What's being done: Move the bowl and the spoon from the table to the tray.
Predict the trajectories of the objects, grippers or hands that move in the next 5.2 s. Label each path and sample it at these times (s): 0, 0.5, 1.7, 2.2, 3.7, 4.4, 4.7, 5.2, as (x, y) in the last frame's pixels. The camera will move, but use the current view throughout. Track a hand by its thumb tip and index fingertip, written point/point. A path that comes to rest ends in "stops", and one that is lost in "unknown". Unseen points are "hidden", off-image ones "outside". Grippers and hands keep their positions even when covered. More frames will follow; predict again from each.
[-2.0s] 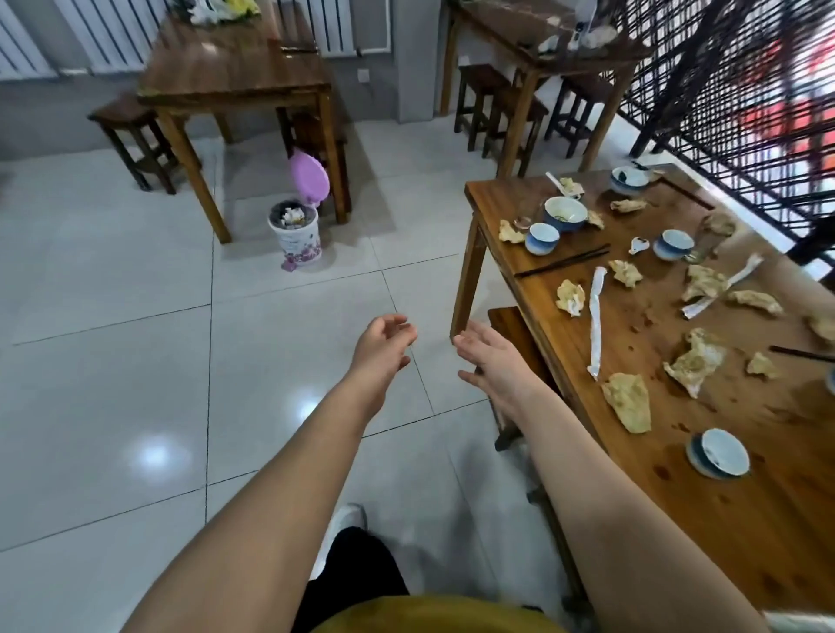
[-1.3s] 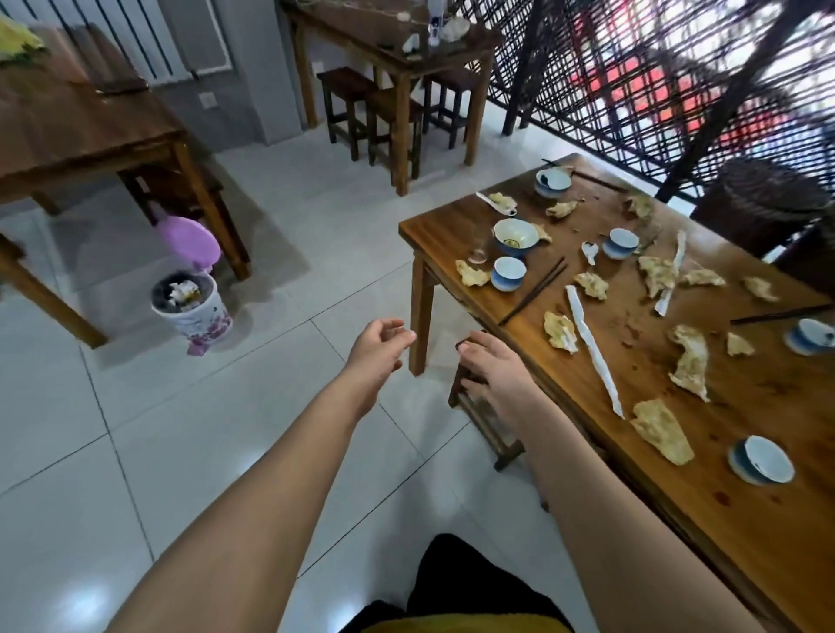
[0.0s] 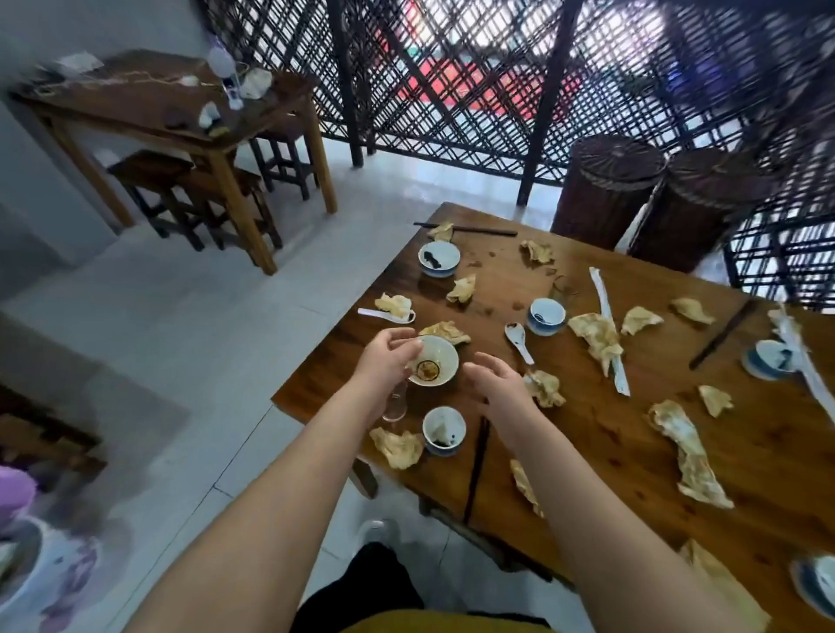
crumpled stained napkin: (394, 304) (394, 304) (398, 302) (395, 309) (398, 285) stops
white ceramic spoon: (388, 316) (388, 316) (388, 316) (388, 316) (396, 313) (446, 300) (457, 310) (464, 313)
left hand: (418, 339)/(415, 332) (398, 300)/(398, 297) (401, 294)/(400, 292) (399, 306)/(395, 306) (380, 320)/(374, 327) (427, 307)/(421, 322) (440, 316)/(434, 331) (443, 318)/(440, 337)
right hand: (460, 365)/(470, 357) (440, 326)/(451, 323) (443, 311)/(456, 311) (446, 304)/(457, 303) (452, 320)/(461, 318) (510, 336)/(515, 336) (540, 345)/(545, 346) (517, 354)/(522, 360)

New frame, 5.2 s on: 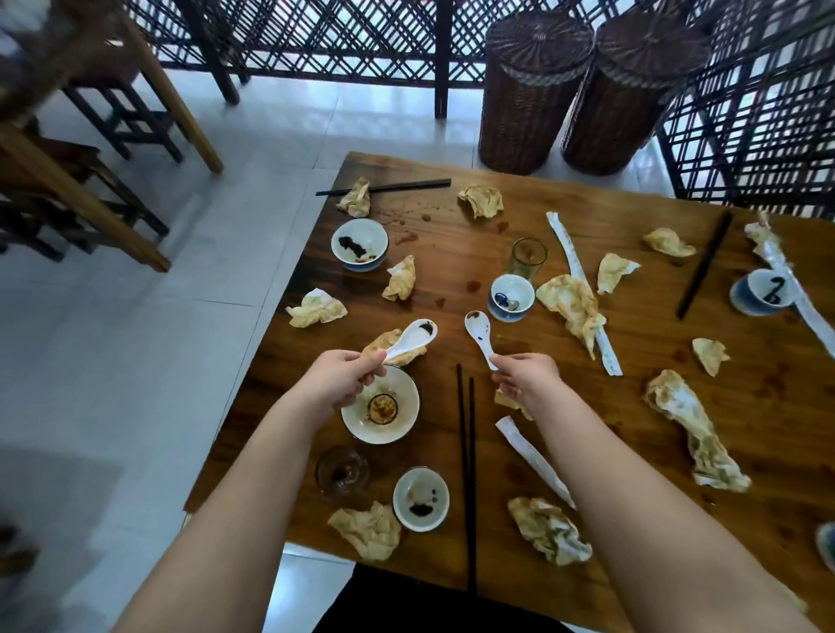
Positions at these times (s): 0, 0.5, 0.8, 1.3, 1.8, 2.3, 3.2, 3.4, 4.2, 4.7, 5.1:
white ceramic spoon: (412, 338) (401, 342) (396, 337) (366, 320) (340, 269) (343, 240) (355, 248) (355, 250) (355, 250) (358, 252) (356, 263)
white ceramic spoon: (480, 335) (477, 333) (472, 324) (458, 309) (431, 279) (401, 246) (383, 230) (363, 235) (357, 245) (359, 247) (357, 257)
left hand: (385, 351)/(387, 375) (373, 354)/(379, 378) (367, 357)/(376, 379) (344, 343)/(357, 358) (338, 298)/(347, 309) (345, 267)/(348, 276) (355, 259)/(359, 279) (339, 262)/(346, 283) (338, 256)/(342, 275) (349, 252)/(348, 258) (347, 258)/(346, 260)
right hand: (487, 361)/(494, 365) (477, 375)/(476, 375) (474, 369)/(473, 371) (462, 353)/(459, 355) (429, 324)/(431, 324) (395, 288)/(395, 291) (380, 265)/(386, 270) (361, 259)/(373, 269) (370, 263)/(371, 277) (397, 291)/(398, 302) (404, 297)/(404, 304)

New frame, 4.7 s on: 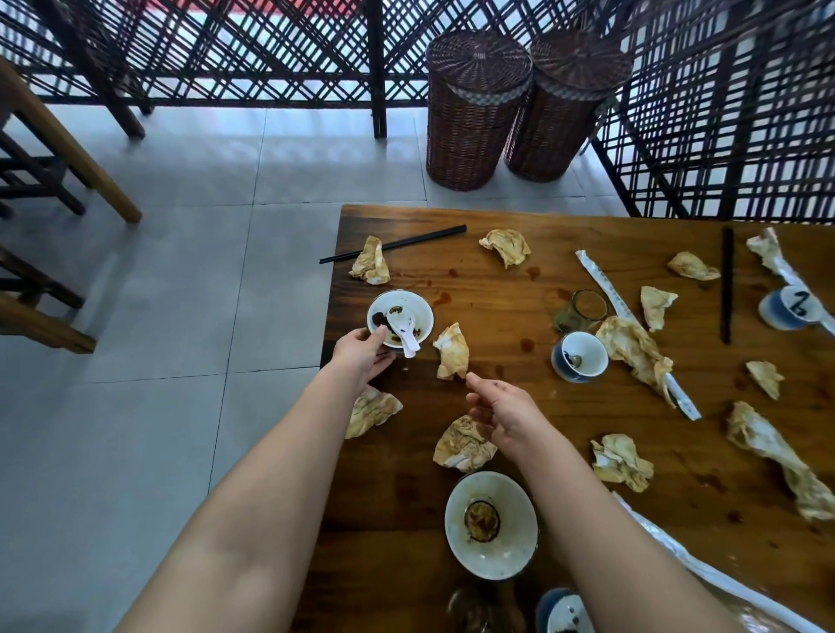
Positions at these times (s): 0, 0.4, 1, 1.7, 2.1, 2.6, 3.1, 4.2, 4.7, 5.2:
white ceramic spoon: (403, 333) (407, 348) (404, 391) (408, 475) (410, 482) (447, 485) (619, 549) outside outside outside
white ceramic spoon: (404, 328) (408, 342) (407, 385) (412, 470) (414, 478) (453, 481) (634, 552) outside outside outside
bowl with dark sauce blotches: (399, 320) (405, 331) (402, 370) (407, 446) (408, 450) (445, 449) (609, 500) outside outside outside
bowl with brown sauce ring: (491, 525) (491, 525) (491, 525) (489, 521) (500, 507) (577, 513) (798, 603) outside outside outside
left hand: (386, 331)/(377, 334) (387, 340)/(379, 339) (381, 380)/(376, 375) (382, 454)/(380, 448) (381, 458)/(383, 446) (417, 458)/(410, 440) (568, 485)/(572, 483) outside outside outside
right hand: (464, 375)/(464, 384) (477, 382)/(476, 388) (502, 453)/(506, 446) (518, 504)/(511, 482) (530, 511)/(529, 491) (595, 531)/(588, 525) (821, 629)/(785, 573) outside outside outside

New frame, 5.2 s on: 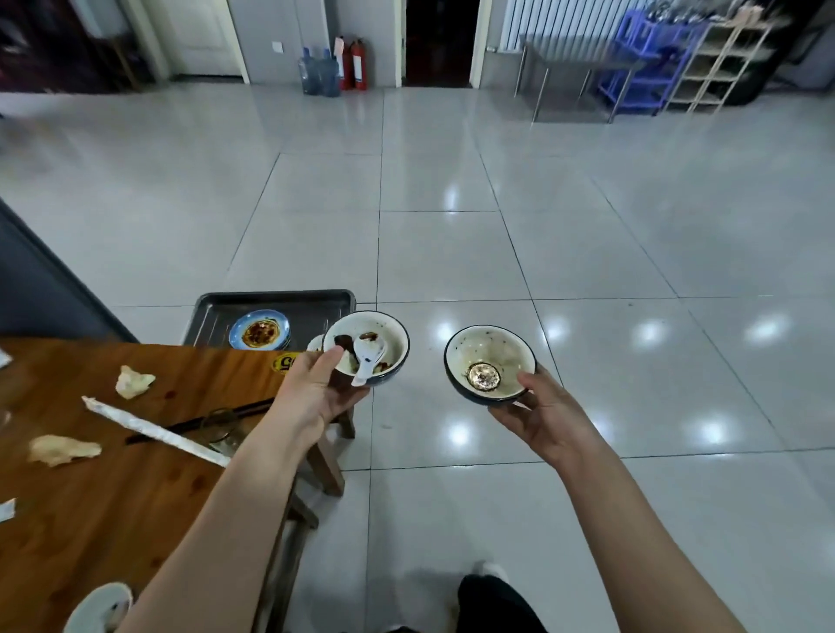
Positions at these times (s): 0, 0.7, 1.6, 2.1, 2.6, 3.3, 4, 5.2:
white ceramic spoon: (365, 360) (436, 294) (346, 224) (302, 228) (296, 238) (303, 278) (301, 326) (307, 335)
white ceramic spoon: (368, 356) (437, 290) (346, 220) (302, 225) (293, 236) (300, 277) (298, 326) (304, 335)
bowl with dark sauce blotches: (365, 347) (435, 285) (343, 216) (297, 220) (286, 234) (293, 276) (293, 326) (299, 335)
bowl with brown sauce ring: (489, 364) (529, 265) (418, 201) (365, 202) (322, 210) (308, 249) (323, 312) (327, 333)
left hand: (342, 348)/(342, 350) (417, 286)/(418, 291) (328, 220)/(328, 223) (284, 227)/(287, 231) (280, 244)/(284, 243) (290, 286)/(293, 284) (292, 337)/(293, 336) (297, 346)/(296, 344)
right hand: (511, 377)/(503, 360) (546, 272)/(538, 259) (432, 208)/(426, 197) (381, 204)/(374, 198) (337, 205)/(323, 205) (318, 237)/(307, 244) (328, 299)/(316, 304) (332, 322)/(326, 323)

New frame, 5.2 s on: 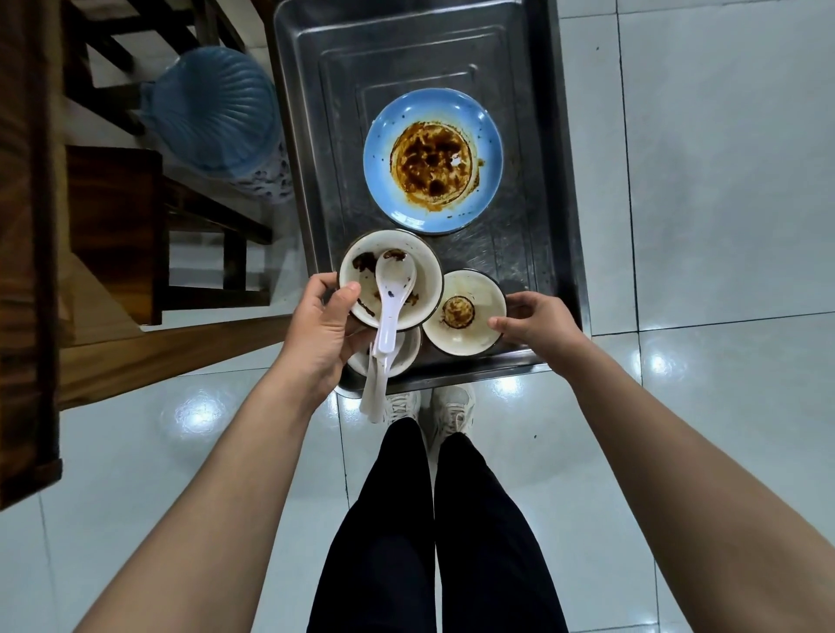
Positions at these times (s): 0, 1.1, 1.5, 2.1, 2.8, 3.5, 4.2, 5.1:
white ceramic spoon: (391, 299) (467, 325) (474, 327) (466, 329) (459, 328) (459, 330) (461, 330) hidden
white ceramic spoon: (393, 292) (468, 319) (477, 321) (470, 323) (463, 322) (464, 324) stops
bowl with dark sauce blotches: (390, 279) (469, 304) (477, 307) (467, 312) (464, 311) (464, 314) (466, 315) (463, 322)
bowl with brown sauce ring: (463, 312) (471, 287) (474, 276) (474, 276) (474, 276) (474, 276) (474, 276) hidden
left hand: (356, 282)/(355, 282) (437, 304)/(435, 304) (445, 305)/(444, 292) (443, 297)/(437, 287) (440, 294)/(427, 293) (440, 296)/(426, 296) (444, 288)/(429, 283) (403, 212)/(387, 200)
right hand: (485, 324)/(494, 303) (502, 306)/(500, 292) (509, 310)/(510, 294) (495, 317)/(507, 316) (488, 317)/(503, 318) (489, 320)/(503, 323) (494, 316)/(508, 320) (495, 239)/(507, 206)

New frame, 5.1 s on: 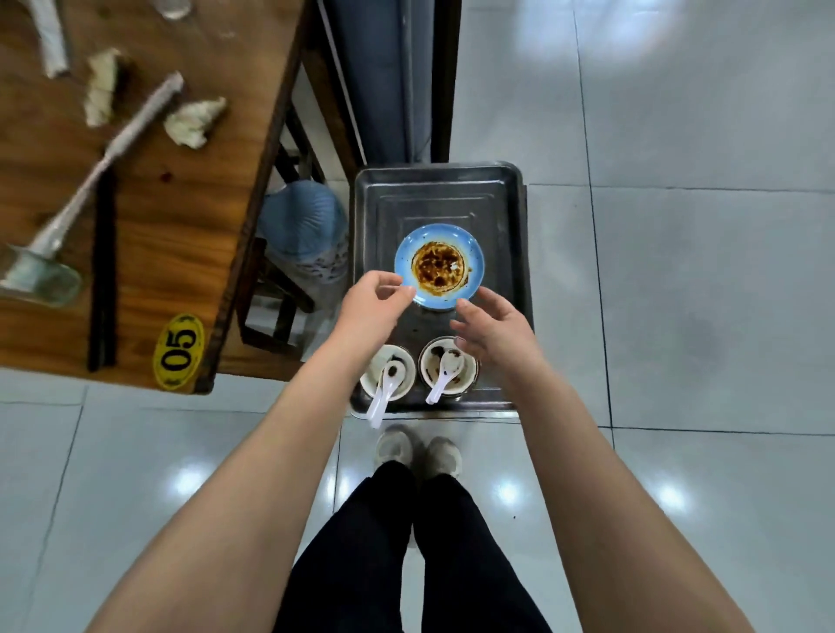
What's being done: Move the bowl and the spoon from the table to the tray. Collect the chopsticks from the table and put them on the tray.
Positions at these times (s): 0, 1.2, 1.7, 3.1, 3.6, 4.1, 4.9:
left hand: (411, 282)/(405, 277) outside outside outside outside outside outside
right hand: (456, 301)/(470, 290) (93, 128)/(215, 36) outside outside outside outside outside

